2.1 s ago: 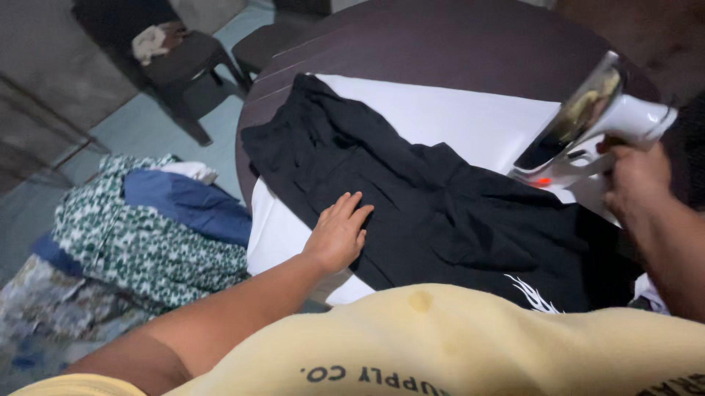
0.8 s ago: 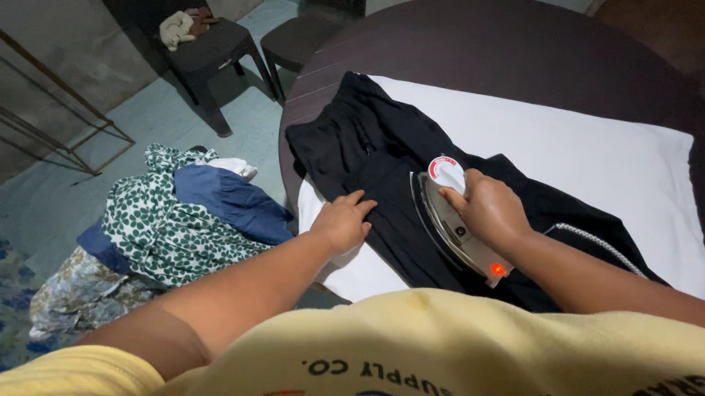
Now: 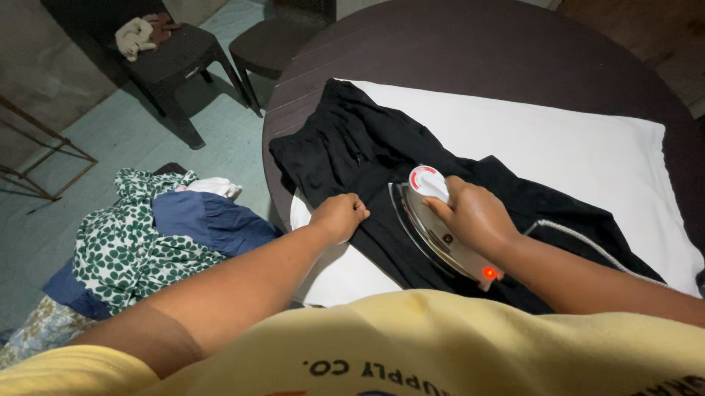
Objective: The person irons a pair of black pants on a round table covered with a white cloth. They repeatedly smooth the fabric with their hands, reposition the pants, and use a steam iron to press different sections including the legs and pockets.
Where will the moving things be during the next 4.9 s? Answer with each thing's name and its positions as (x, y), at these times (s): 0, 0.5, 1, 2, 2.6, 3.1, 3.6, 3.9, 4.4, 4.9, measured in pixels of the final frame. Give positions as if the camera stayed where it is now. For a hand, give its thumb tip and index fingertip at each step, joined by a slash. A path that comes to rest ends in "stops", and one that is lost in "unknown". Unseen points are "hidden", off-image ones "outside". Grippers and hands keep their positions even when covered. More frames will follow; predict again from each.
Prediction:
white and chrome iron: (444, 230) (461, 262) (424, 236) (418, 246) (415, 243) (428, 256) (454, 268) (473, 239) (436, 214) (439, 232)
left hand: (367, 212)/(358, 213) (365, 207)/(356, 206) (362, 211)/(352, 215) (354, 190)/(349, 185) (362, 189)/(353, 191) (361, 186)/(355, 183) (361, 192)/(384, 174) (355, 189)/(375, 160) (364, 196)/(377, 164) (365, 199)/(377, 165)
right hand: (426, 203)/(453, 204) (450, 244)/(472, 236) (408, 211)/(433, 207) (404, 224)/(431, 219) (402, 220)/(427, 217) (417, 237)/(443, 233) (439, 241)/(460, 236) (461, 210)/(484, 213) (418, 184)/(447, 190) (425, 202)/(453, 206)

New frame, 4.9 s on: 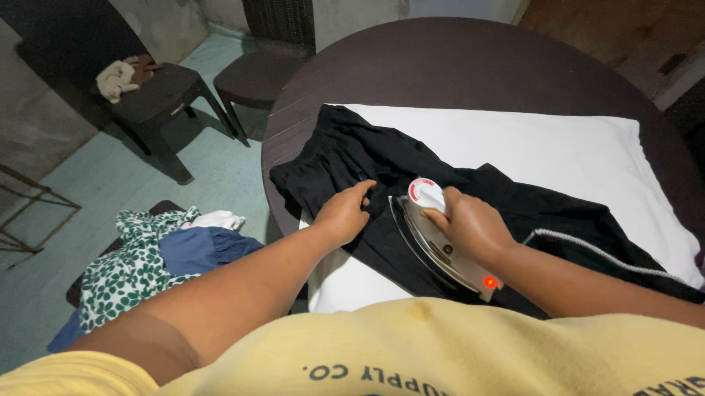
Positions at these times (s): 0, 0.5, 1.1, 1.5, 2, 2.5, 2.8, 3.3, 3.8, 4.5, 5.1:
white and chrome iron: (442, 241) (475, 274) (457, 230) (468, 251) (474, 265) (442, 253) (443, 236) (446, 231) (432, 215) (414, 222) (427, 249)
left hand: (364, 216)/(372, 182) (365, 217)/(371, 183) (362, 220)/(359, 182) (365, 238)/(385, 222) (395, 252)/(401, 226) (368, 234)/(362, 220) (366, 239)/(366, 221) (381, 243)/(384, 229) (381, 250)/(389, 231) (356, 245)/(356, 241) (353, 214)/(356, 207)
right hand: (424, 213)/(451, 213) (462, 244)/(487, 241) (440, 201)/(466, 208) (450, 216)/(478, 222) (460, 234)/(483, 235) (428, 227)/(455, 223) (429, 206)/(456, 209) (433, 198)/(462, 201) (415, 186)/(442, 188) (392, 206)/(412, 195) (408, 229)/(431, 223)

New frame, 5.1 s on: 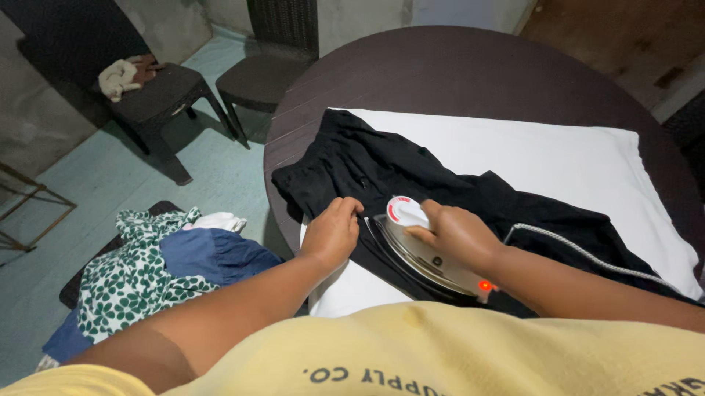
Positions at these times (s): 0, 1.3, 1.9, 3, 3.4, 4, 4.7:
white and chrome iron: (428, 251) (463, 240) (469, 267) (453, 218) (442, 204) (439, 218) (444, 258)
left hand: (354, 216)/(357, 209) (388, 284)/(383, 236) (391, 293)/(382, 236) (388, 294)/(390, 240) (384, 294)/(390, 244) (382, 293)/(383, 238) (374, 283)/(352, 215)
right hand: (410, 232)/(432, 225) (446, 210)/(474, 212) (454, 236)/(481, 236) (439, 190)/(464, 191) (424, 178)/(447, 177) (419, 200)/(437, 194) (426, 245)/(447, 233)

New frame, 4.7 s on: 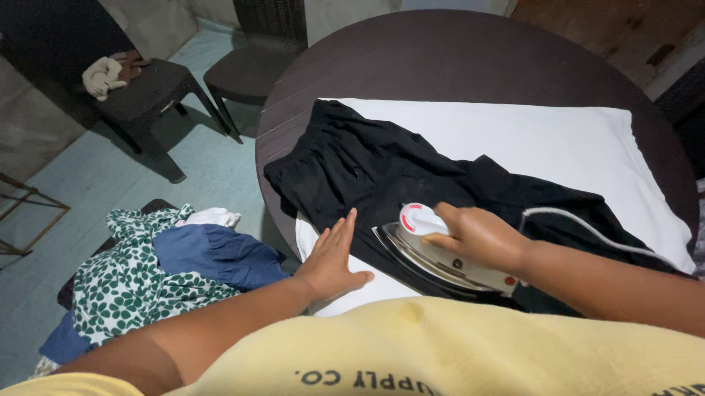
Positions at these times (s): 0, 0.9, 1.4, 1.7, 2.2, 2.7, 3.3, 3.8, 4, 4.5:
white and chrome iron: (443, 254) (468, 226) (459, 210) (469, 234) (440, 248) (424, 247) (420, 249) (442, 215) (426, 211) (422, 233)
left hand: (372, 278)/(351, 210) (396, 276)/(396, 232) (405, 302)/(409, 252) (398, 299)/(404, 249) (372, 290)/(373, 241) (366, 282)/(356, 233) (365, 283)/(352, 220) (380, 290)/(377, 238) (380, 291)/(376, 239) (373, 287)/(355, 228)
right hand: (424, 241)/(446, 228) (452, 201)/(475, 195) (441, 183)/(464, 182) (449, 206)/(473, 204) (424, 224)/(445, 215) (408, 227)/(429, 215) (401, 230)/(424, 220) (422, 188)/(447, 187) (405, 186)/(428, 184) (404, 212)/(428, 205)

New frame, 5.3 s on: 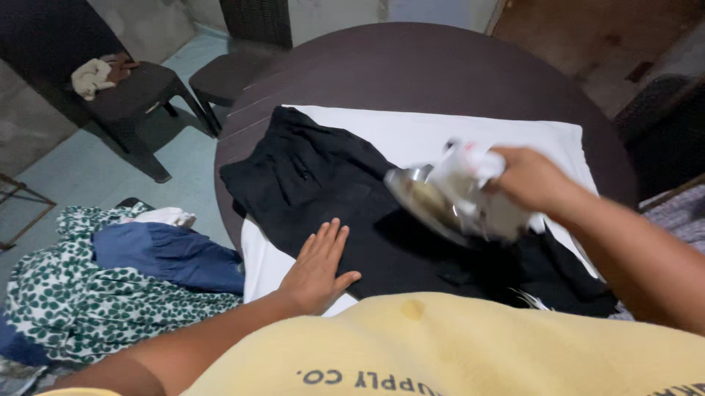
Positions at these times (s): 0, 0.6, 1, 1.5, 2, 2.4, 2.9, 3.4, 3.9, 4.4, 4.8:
white and chrome iron: (463, 196) (553, 116) (553, 119) (556, 122) (551, 112) stops
black pants: (391, 220) (391, 220) (391, 220) (391, 220) (395, 228) (357, 227) (352, 225) (375, 209) (327, 171) (355, 225) (346, 232)
left hand: (357, 275)/(342, 227) (388, 290)/(366, 248) (389, 300)/(366, 257) (389, 294)/(363, 251) (368, 243)/(334, 222) (326, 193)/(334, 210) (331, 216)/(331, 229) (291, 184)/(289, 199) (205, 180)/(192, 180) (338, 199)/(332, 186) (324, 196)/(287, 187)
right hand: (488, 183)/(477, 175) (587, 121)/(584, 100) (565, 141)/(585, 128) (567, 148)/(571, 146) (480, 237)/(483, 223) (421, 300)/(396, 282) (407, 284)/(398, 286) (513, 174)/(501, 175) (519, 119)/(513, 109) (432, 323)/(427, 319) (430, 296)/(432, 309)

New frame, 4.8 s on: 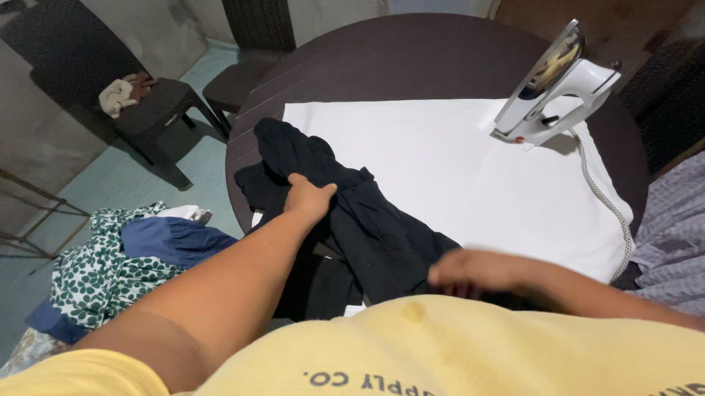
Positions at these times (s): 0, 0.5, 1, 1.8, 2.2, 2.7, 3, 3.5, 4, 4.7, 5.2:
black pants: (358, 225) (366, 230) (363, 235) (341, 236) (273, 236) (337, 227) (339, 193) (354, 183) (356, 210) (356, 215) (382, 219)
left hand: (332, 188)/(297, 182) (320, 186)/(319, 193) (291, 225)/(285, 220) (286, 195)/(291, 192) (257, 198)/(239, 193) (225, 173)/(250, 168) (219, 156)/(282, 112) (273, 140)/(297, 63) (298, 159)/(279, 135) (322, 191)/(323, 203) (359, 227)/(353, 232)
right hand: (440, 275)/(443, 289) (458, 230)/(456, 240) (480, 249)/(480, 263) (434, 298)/(444, 307) (374, 181)/(371, 210) (436, 189)/(423, 189) (526, 83)/(489, 78) (495, 49)/(471, 53) (440, 111)/(446, 114) (423, 237)/(421, 248) (466, 234)/(465, 253)

